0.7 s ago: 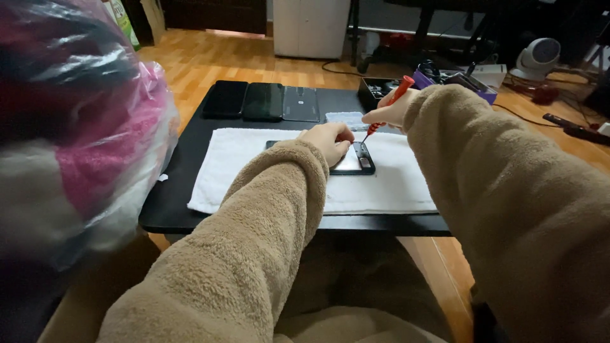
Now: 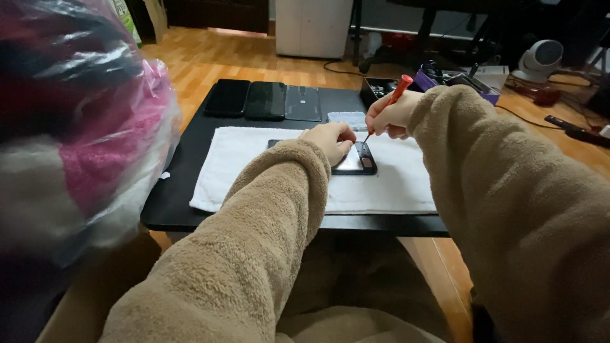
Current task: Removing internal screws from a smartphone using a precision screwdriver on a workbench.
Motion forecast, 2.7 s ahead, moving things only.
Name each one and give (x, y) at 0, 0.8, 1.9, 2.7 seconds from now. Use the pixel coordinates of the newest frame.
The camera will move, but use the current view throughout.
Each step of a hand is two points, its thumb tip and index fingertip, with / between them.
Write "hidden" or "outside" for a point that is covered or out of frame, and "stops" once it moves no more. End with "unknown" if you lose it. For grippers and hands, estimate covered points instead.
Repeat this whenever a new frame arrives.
right hand: (380, 133)/(367, 130) (370, 126)/(371, 127) (371, 125)/(375, 129) (357, 112)/(369, 133)

